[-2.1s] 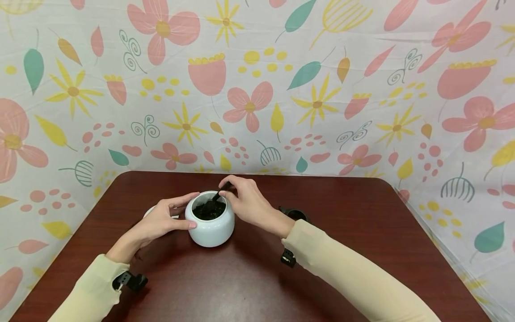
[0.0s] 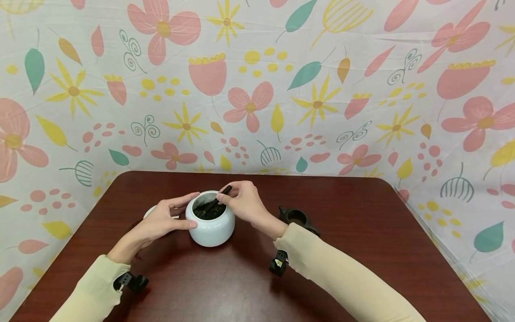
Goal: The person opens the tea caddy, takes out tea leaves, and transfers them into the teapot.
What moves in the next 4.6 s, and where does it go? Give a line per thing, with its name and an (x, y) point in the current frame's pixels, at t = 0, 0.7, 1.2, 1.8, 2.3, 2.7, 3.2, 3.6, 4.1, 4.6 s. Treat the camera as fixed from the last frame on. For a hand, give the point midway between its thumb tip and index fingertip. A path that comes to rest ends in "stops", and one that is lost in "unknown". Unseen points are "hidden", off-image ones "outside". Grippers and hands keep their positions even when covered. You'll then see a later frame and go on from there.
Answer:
dark long-handled tea scoop: (220, 197) (224, 196) (227, 195) (232, 192) (242, 189) (256, 189) (278, 193) (300, 199) (320, 208) (320, 209)
right hand: (226, 196) (237, 191) (242, 189) (248, 186) (260, 182) (275, 183) (298, 186) (320, 194) (340, 204) (340, 206)

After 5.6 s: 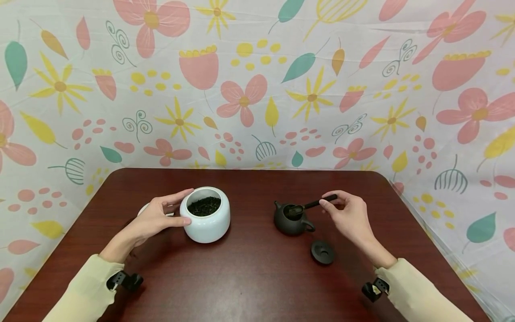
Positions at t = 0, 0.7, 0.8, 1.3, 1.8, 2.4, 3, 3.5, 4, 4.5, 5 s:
dark long-handled tea scoop: (313, 204) (311, 203) (311, 202) (297, 192) (255, 183) (218, 186) (213, 190) (213, 194) stops
right hand: (329, 200) (327, 199) (327, 198) (314, 186) (272, 177) (232, 180) (222, 185) (223, 190) (221, 194) stops

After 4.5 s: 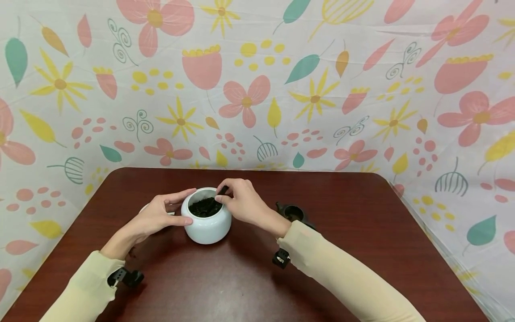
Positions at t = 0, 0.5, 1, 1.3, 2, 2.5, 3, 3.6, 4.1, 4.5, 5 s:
dark long-handled tea scoop: (217, 198) (216, 198) (218, 197) (219, 196) (220, 196) (223, 193) (226, 191) (227, 189) (231, 188) (241, 185) (266, 186)
right hand: (224, 196) (222, 197) (226, 193) (229, 192) (231, 190) (237, 187) (240, 185) (243, 183) (248, 181) (259, 178) (285, 179)

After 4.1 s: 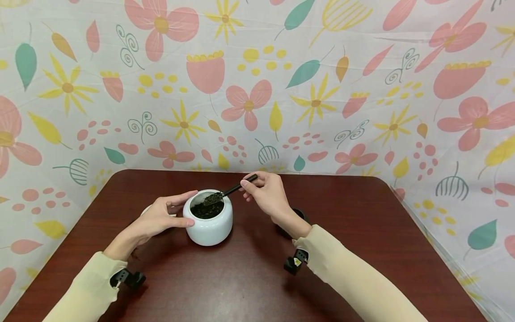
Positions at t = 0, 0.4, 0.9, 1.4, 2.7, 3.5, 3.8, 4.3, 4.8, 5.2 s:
dark long-handled tea scoop: (233, 190) (242, 187) (267, 188) (292, 194) (318, 207) (316, 206) (315, 207) (314, 207) (311, 207) (316, 205)
right hand: (250, 182) (260, 180) (286, 181) (311, 189) (338, 203) (333, 202) (332, 202) (328, 203) (326, 203) (332, 202)

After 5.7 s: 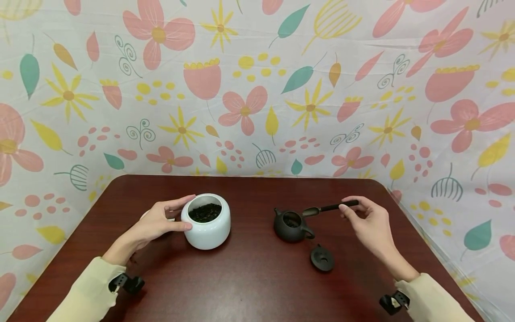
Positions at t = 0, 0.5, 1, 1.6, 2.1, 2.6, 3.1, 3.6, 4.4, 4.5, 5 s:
dark long-handled tea scoop: (330, 207) (351, 212) (367, 219) (367, 219) (364, 221) (362, 224) (360, 225) stops
right hand: (349, 204) (372, 211) (387, 218) (387, 218) (384, 222) (382, 226) (378, 230) (376, 232) (376, 233) (376, 233) (373, 230)

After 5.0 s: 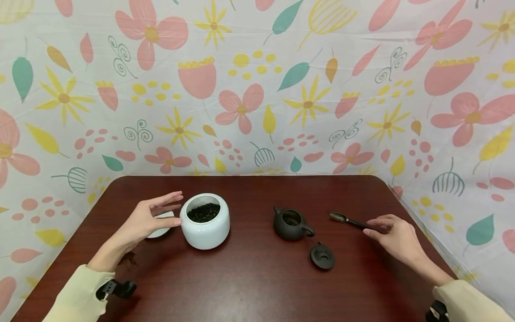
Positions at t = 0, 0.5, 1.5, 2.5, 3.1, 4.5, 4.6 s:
round dark clay teapot lid: (322, 257) (322, 257) (322, 257) (322, 257) (323, 257) (317, 236) (315, 233)
left hand: (190, 207) (189, 220) (249, 247) (283, 232) (292, 221) stops
right hand: (374, 228) (353, 232) (331, 252) (327, 254) (328, 255) (324, 234) (323, 230)

